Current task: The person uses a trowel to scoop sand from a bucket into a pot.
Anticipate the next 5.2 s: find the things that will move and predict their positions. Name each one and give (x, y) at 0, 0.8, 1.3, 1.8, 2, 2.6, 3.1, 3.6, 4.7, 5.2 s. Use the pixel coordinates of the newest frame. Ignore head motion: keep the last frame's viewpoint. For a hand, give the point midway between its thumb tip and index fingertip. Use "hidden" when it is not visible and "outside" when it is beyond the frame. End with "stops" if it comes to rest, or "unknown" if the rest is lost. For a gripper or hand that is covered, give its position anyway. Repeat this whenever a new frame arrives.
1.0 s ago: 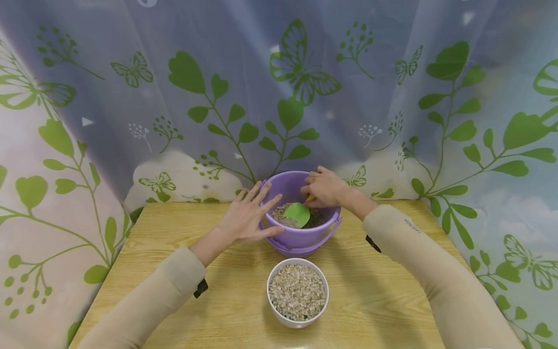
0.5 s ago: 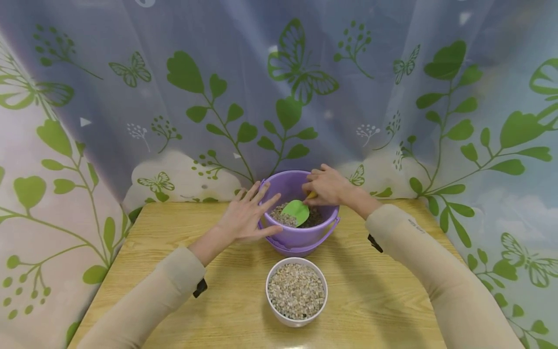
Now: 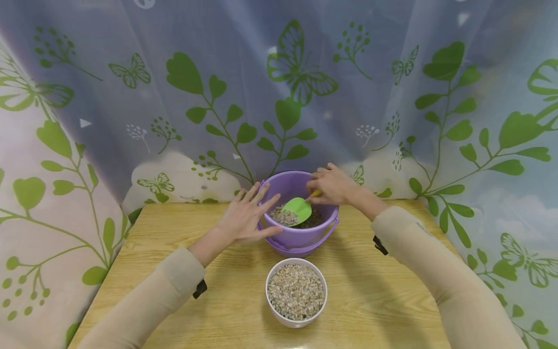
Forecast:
green trowel with yellow handle: (299, 208) (304, 206) (310, 204) (312, 208) (314, 211) (317, 229) (317, 251) (316, 266) (313, 265) (311, 252)
left hand: (281, 208) (280, 209) (279, 217) (276, 226) (275, 232) (275, 257) (279, 271) (281, 276) unknown
right hand: (308, 198) (316, 195) (322, 195) (326, 198) (327, 201) (330, 215) (328, 233) (325, 247) (322, 246) (324, 233)

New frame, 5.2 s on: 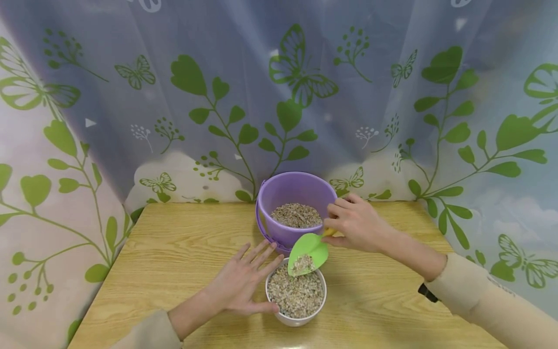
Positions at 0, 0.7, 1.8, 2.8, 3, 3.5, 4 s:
green trowel with yellow handle: (310, 251) (309, 245) (311, 226) (310, 202) stops
right hand: (324, 232) (324, 227) (326, 210) (322, 189) (319, 190) (316, 187) (314, 188)

